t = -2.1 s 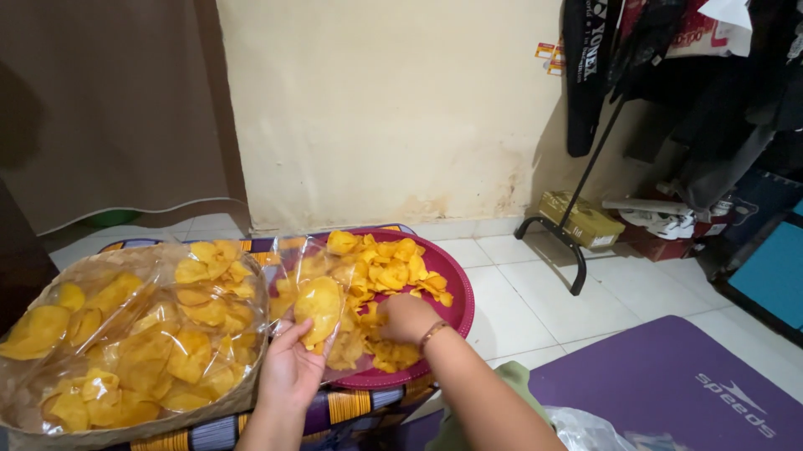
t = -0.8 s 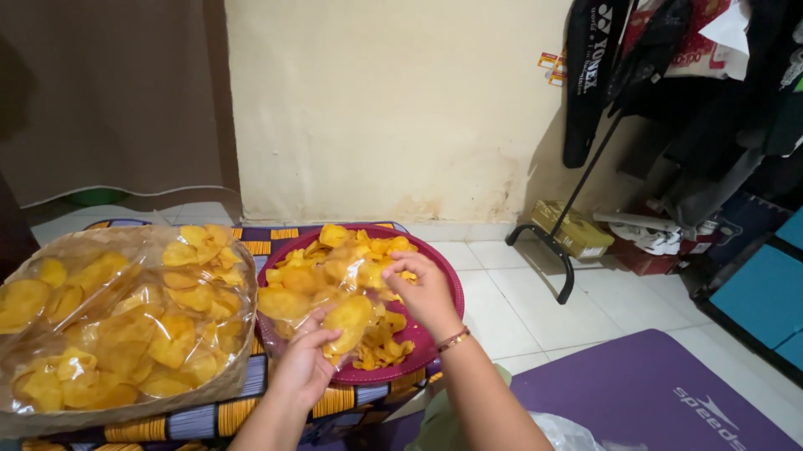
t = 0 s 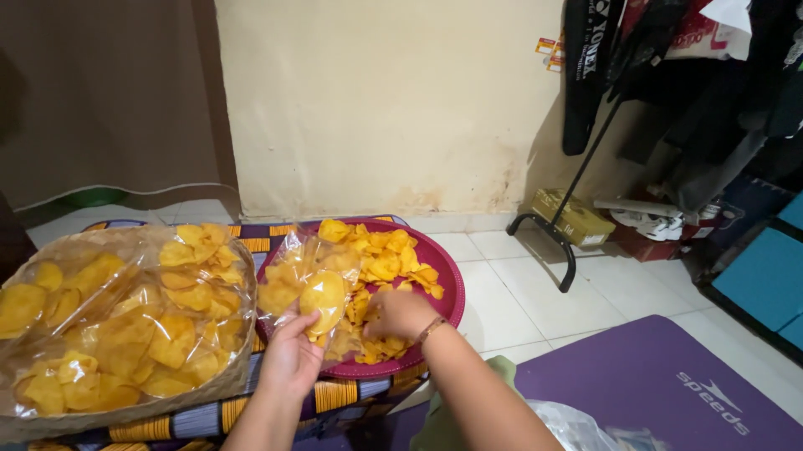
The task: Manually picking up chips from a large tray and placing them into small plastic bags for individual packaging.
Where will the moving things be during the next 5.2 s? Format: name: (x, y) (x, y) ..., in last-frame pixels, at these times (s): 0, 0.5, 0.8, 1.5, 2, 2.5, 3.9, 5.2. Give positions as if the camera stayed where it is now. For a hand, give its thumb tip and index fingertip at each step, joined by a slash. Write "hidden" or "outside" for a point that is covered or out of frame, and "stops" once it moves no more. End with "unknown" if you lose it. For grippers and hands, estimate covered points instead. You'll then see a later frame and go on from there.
small clear plastic bag of chips: (320, 291) (322, 295) (324, 295) (340, 301) (350, 306) (306, 289) (356, 309) (364, 314)
left hand: (314, 317)/(308, 294) (316, 321)/(308, 297) (318, 321)/(312, 295) (328, 327)/(324, 299) (342, 333)/(342, 301) (308, 313)/(303, 286) (346, 326)/(346, 294) (344, 320)/(338, 289)
right hand: (370, 334)/(370, 317) (395, 314)/(390, 308) (384, 329)/(399, 316) (400, 256)/(402, 247) (363, 267)/(368, 255) (396, 291)/(391, 288) (379, 333)/(375, 307) (404, 266)/(404, 253)

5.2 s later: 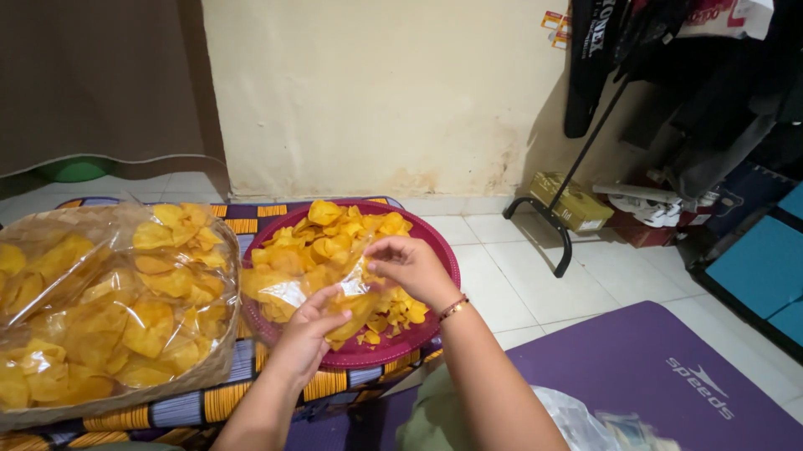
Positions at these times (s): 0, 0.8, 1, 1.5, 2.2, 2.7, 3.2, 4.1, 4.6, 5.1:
small clear plastic bag of chips: (354, 298) (328, 285) (332, 282) (343, 291) (364, 298) (339, 259) (353, 252) (301, 264) (300, 259) (314, 267)
left hand: (333, 305)/(327, 271) (325, 304)/(316, 271) (319, 300)/(327, 282) (332, 308)/(329, 281) (361, 328)/(362, 291) (334, 300)/(326, 265) (353, 310)/(327, 259) (292, 288)/(291, 257) (296, 296)/(294, 253) (309, 293)/(308, 261)
right hand: (397, 248)/(397, 234) (406, 237)/(405, 228) (400, 258)/(396, 255) (385, 236)/(379, 224) (364, 258)/(351, 258) (374, 249)/(380, 241) (382, 260)/(378, 232) (378, 328)/(382, 315) (338, 314)/(344, 307) (377, 276)/(374, 279)

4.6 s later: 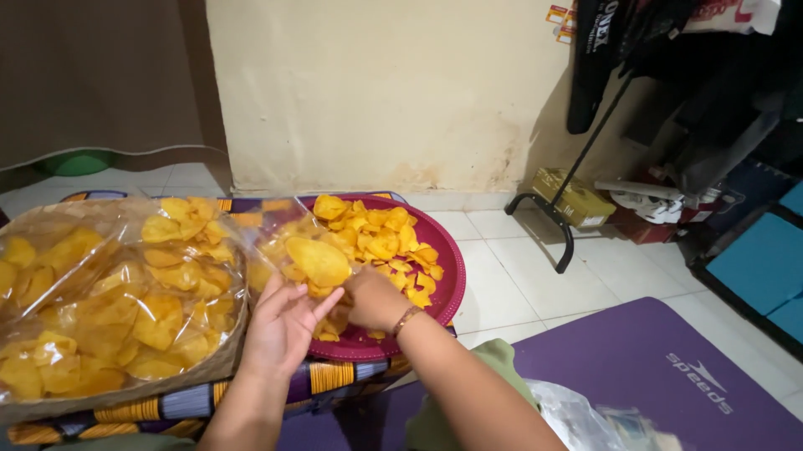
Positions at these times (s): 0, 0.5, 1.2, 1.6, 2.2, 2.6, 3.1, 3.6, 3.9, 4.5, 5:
small clear plastic bag of chips: (305, 253) (319, 261) (362, 308) (371, 315) (375, 292) (375, 325) (375, 329) (314, 272) stops
left hand: (302, 290)/(299, 247) (314, 287)/(313, 255) (356, 331)/(356, 289) (360, 340)/(362, 301) (355, 332)/(359, 292) (355, 331)/(376, 296) (355, 315)/(378, 289) (310, 293)/(304, 256) (311, 292)/(303, 262) (313, 296)/(304, 254) (318, 300)/(304, 262)
right hand: (342, 308)/(348, 301) (382, 271)/(379, 274) (395, 286)/(383, 283) (386, 301)/(381, 292) (398, 248)/(396, 244) (378, 284)/(372, 284) (373, 291)/(373, 291) (392, 282)/(395, 271) (369, 313)/(382, 309) (374, 323)/(371, 308) (408, 285)/(405, 280)

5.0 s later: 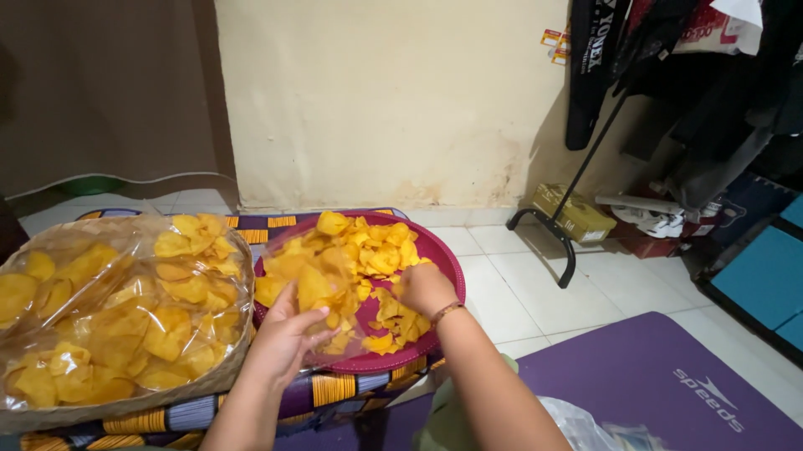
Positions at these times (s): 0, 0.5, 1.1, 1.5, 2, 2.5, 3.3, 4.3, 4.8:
small clear plastic bag of chips: (319, 283) (356, 306) (315, 280) (320, 285) (318, 282) (323, 289) (326, 291) stops
left hand: (324, 310)/(310, 275) (347, 334)/(347, 294) (315, 304)/(313, 274) (319, 305)/(317, 284) (317, 303)/(317, 277) (331, 310)/(328, 275) (333, 311)/(318, 276) (331, 311)/(320, 276) (335, 311)/(328, 278)
right hand: (410, 298)/(407, 293) (382, 270)/(369, 267) (399, 303)/(394, 300) (392, 340)/(379, 332) (401, 307)/(408, 301) (404, 248)/(401, 251) (399, 267)/(398, 266) (392, 304)/(389, 305) (411, 336)/(406, 314)

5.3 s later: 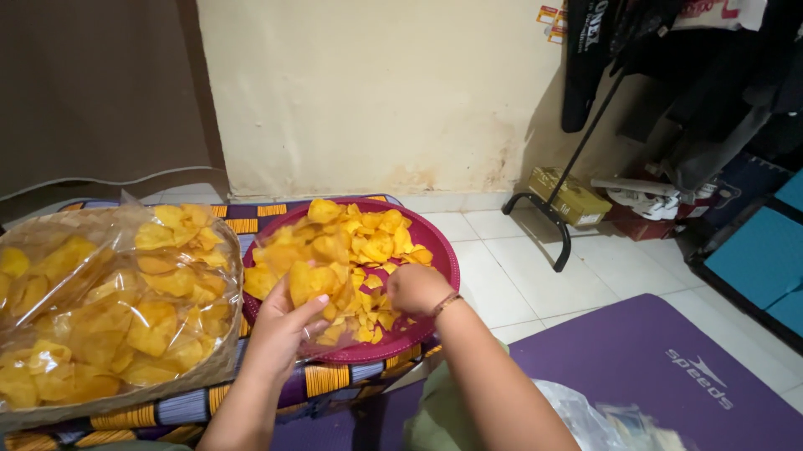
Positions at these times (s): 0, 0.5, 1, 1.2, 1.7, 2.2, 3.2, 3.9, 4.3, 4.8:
small clear plastic bag of chips: (317, 278) (341, 293) (336, 287) (311, 278) (321, 279) (317, 277) (343, 294) (335, 299) (333, 309) (347, 308)
left hand: (322, 301)/(315, 267) (342, 319)/(328, 284) (335, 311)/(323, 277) (315, 297)/(309, 257) (325, 302)/(321, 265) (322, 304)/(317, 262) (343, 322)/(327, 287) (308, 287)/(320, 274) (297, 284)/(315, 268) (297, 287)/(306, 269)
right hand: (401, 307)/(398, 311) (378, 238)/(372, 233) (387, 237)/(376, 231) (382, 284)/(381, 270) (371, 335)/(376, 326) (381, 304)/(398, 309) (374, 242)/(359, 237) (358, 264)/(342, 273) (357, 276)/(344, 278) (374, 268)/(358, 258)

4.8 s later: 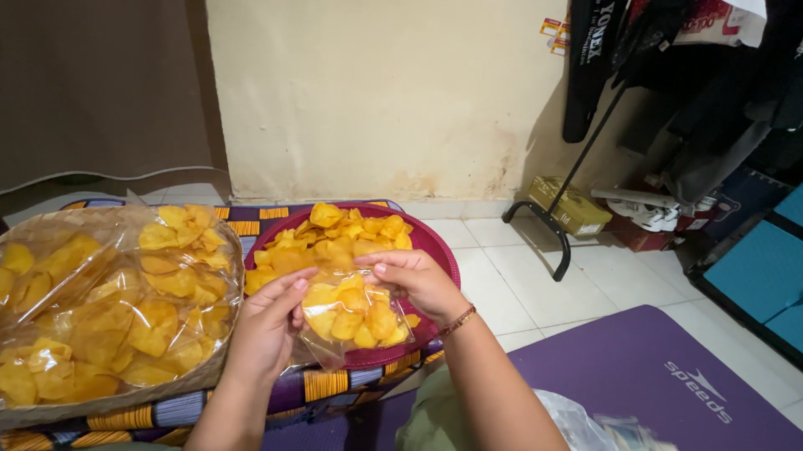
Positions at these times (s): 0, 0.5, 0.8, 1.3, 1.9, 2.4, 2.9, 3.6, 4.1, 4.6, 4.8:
small clear plastic bag of chips: (351, 311) (358, 311) (350, 298) (359, 304) (349, 306) (344, 307) (342, 312) (342, 313) (334, 304) (335, 294) (334, 290)
left hand: (302, 288)/(312, 271) (294, 301)/(308, 285) (297, 290)/(303, 272) (301, 285)/(316, 284) (321, 304)/(323, 292) (312, 307)/(322, 284) (323, 305)/(325, 290) (326, 304)/(324, 285) (301, 294)/(293, 269) (312, 290)/(321, 288) (309, 286)/(319, 286)
right hand: (379, 271)/(363, 260) (393, 269)/(379, 269) (392, 281)/(378, 264) (388, 266)/(379, 263) (373, 278)/(370, 268) (376, 278)/(369, 265) (362, 289)/(362, 278) (350, 290)/(345, 283) (350, 300)/(343, 305) (356, 282)/(345, 291) (358, 277)/(353, 290)

